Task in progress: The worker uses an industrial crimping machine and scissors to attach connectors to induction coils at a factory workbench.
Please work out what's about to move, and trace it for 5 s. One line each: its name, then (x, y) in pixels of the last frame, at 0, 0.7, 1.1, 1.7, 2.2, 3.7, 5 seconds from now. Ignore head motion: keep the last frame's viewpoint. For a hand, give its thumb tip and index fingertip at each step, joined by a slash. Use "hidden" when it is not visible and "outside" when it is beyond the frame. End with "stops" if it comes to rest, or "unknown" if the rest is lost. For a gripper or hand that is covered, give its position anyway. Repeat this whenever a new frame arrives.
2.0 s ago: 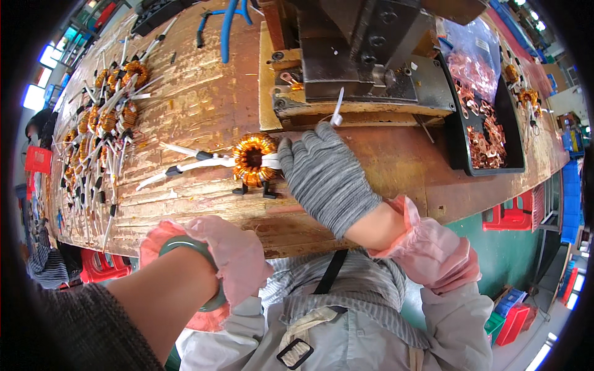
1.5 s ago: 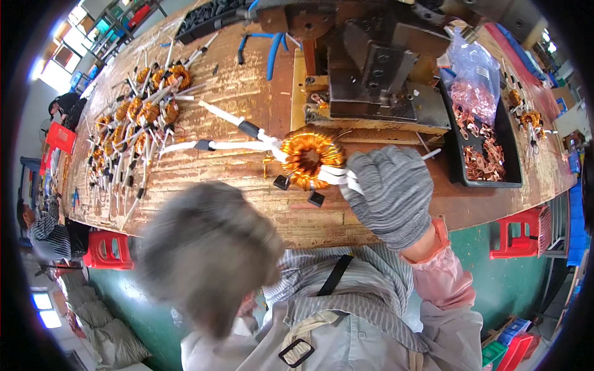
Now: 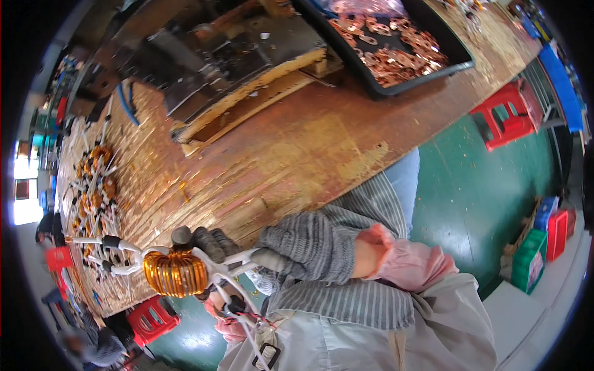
copper toroidal coil with white leads: (175, 272) (167, 271) (144, 225) (150, 184) (148, 179) (128, 180) (121, 171)
copper ring terminal: hidden hidden hidden hidden (271, 79) (227, 71) (223, 83)
left hand: (213, 300)/(224, 279) (169, 233)/(199, 238) (179, 205)/(174, 191) (166, 153)/(166, 138) (177, 215)/(175, 195) (164, 184)/(162, 174) (157, 148)/(152, 134)
right hand: (265, 265)/(260, 242) (297, 252)/(278, 237) (334, 121)/(336, 107) (387, 31)/(388, 21) (294, 76)/(288, 63) (245, 58)/(234, 56) (270, 12)/(269, 12)

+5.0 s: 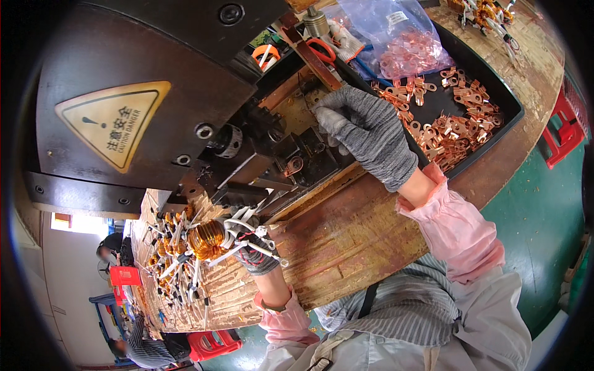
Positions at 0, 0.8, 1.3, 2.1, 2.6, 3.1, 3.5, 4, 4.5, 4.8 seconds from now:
copper toroidal coil with white leads: (207, 239) (254, 281) (466, 214) (504, 7) hidden hidden hidden hidden hidden hidden
copper toroidal coil with white leads: hidden hidden hidden hidden hidden (170, 227) (170, 227) (166, 217) (228, 283) (228, 287)
left hand: (241, 227)/(234, 212) (289, 275)/(272, 258) (465, 287)/(457, 239) (373, 266)/(371, 256) (362, 296)/(373, 268) (285, 313)/(260, 265) (180, 228)/(172, 226) (170, 225)/(169, 223) (246, 304)/(237, 298) (240, 284)/(217, 271)
right hand: (323, 119)/(322, 116) (332, 312)/(314, 297) (472, 252)/(469, 231) (521, 13)/outside (374, 282)/(376, 256) (369, 231)/(373, 237) (364, 236)/(371, 235) (361, 236)/(366, 239) (355, 231)/(361, 235) (357, 232)/(362, 235)

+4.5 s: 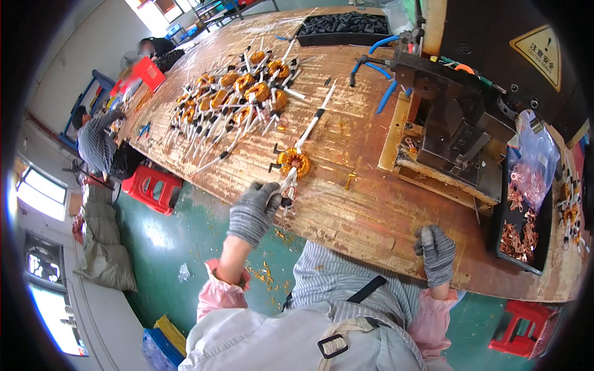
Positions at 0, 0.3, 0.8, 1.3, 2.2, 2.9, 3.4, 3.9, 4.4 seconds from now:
copper toroidal coil with white leads: (293, 163) (293, 166) (283, 150) (312, 199) (325, 216) (350, 187) (338, 188) (336, 198) (334, 197)
left hand: (277, 195)/(274, 183) (295, 174)/(289, 145) (294, 163)/(288, 138) (326, 200)/(306, 175) (334, 241)/(349, 227) (346, 215)/(354, 205) (343, 204)/(342, 198) (344, 212)/(351, 201) (335, 200)/(342, 195)
right hand: (425, 230)/(420, 237) (425, 232)/(420, 237) (419, 230)/(414, 235) (346, 253)/(343, 232) (350, 249)/(352, 235) (373, 228)/(380, 225) (498, 217)/(499, 214) (506, 210)/(511, 200) (501, 211)/(505, 201)

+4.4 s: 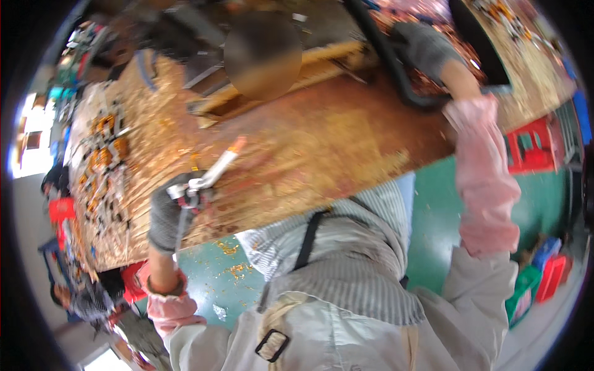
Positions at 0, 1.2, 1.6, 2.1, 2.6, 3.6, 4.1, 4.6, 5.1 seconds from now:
copper toroidal coil with white leads: (178, 199) (177, 199) (180, 203) (188, 211) (191, 214) (190, 209) (171, 212) (132, 132) (128, 119)
copper ring terminal: hidden hidden hidden hidden (285, 135) (269, 197) (261, 190) (243, 63) (240, 48)
left hand: (196, 192)/(199, 181) (209, 196)/(210, 181) (208, 195)/(209, 177) (222, 213)/(220, 182) (227, 217)/(224, 184) (212, 215)/(219, 196) (209, 217)/(208, 191) (171, 132)/(179, 96) (161, 115)/(169, 85)
right hand: (397, 46)/(395, 33) (401, 44)/(405, 35) (411, 45)/(411, 35) (336, 157)/(329, 144) (292, 133)/(288, 121) (271, 202)/(273, 195) (272, 191)/(271, 182) (266, 53)/(252, 50) (256, 35)/(249, 35)

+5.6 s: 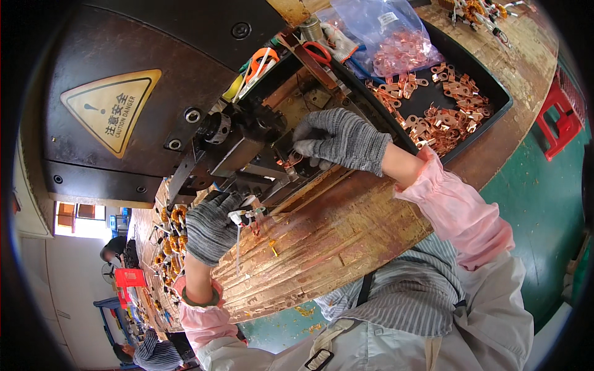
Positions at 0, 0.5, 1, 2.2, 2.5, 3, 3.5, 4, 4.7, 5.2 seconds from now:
copper toroidal coil with white leads: (212, 223) (212, 224) (220, 246) (284, 263) (278, 266) (282, 267) (389, 253) (547, 143) (498, 26) hidden
copper ring terminal: (292, 160) (294, 160) (304, 186) hidden hidden hidden hidden hidden hidden hidden
left hand: (241, 214)/(238, 200) (242, 215)/(240, 201) (254, 240)/(252, 215) (312, 265)/(306, 256) (308, 272)/(304, 256) (269, 273)/(264, 261) (339, 286)/(343, 275) (358, 268)/(360, 253) (359, 267)/(361, 249) (366, 258)/(366, 241)
right hand: (298, 149)/(296, 145) (359, 93)/(357, 89) (350, 133)/(350, 126) (305, 292)/(280, 265) (320, 271)/(304, 241) (319, 266)/(315, 251) (428, 254)/(425, 235) (547, 182)/(544, 168) (502, 43)/(510, 39) (489, 82)/(486, 70)

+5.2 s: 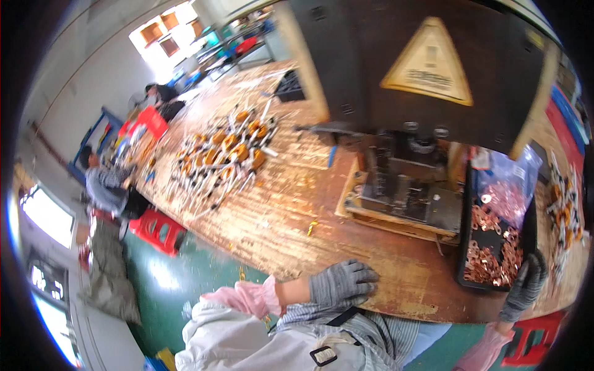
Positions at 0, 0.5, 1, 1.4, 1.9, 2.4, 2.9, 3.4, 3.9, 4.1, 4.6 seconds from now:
copper toroidal coil with white leads: hidden hidden (234, 172) (232, 181) (253, 217) (299, 232) (301, 248) (299, 242) (300, 242) (307, 241) (305, 242)
left hand: (362, 299)/(373, 288) (238, 161)/(228, 149) (250, 180)/(243, 164) (241, 191)/(232, 179) (255, 232)/(259, 212) (307, 252)/(307, 236) (314, 269)/(307, 240) (329, 279)/(334, 263) (333, 268)/(335, 251) (334, 271)/(339, 251) (331, 268)/(333, 255)
right hand: (528, 263)/(533, 254) (508, 253)/(512, 245) (511, 257)/(514, 250) (510, 258)/(512, 252) (391, 276)/(394, 257) (322, 288)/(316, 273) (331, 285)/(324, 273) (345, 286)/(346, 284) (353, 278)/(362, 281) (353, 275)/(362, 278) (386, 281)/(385, 280)

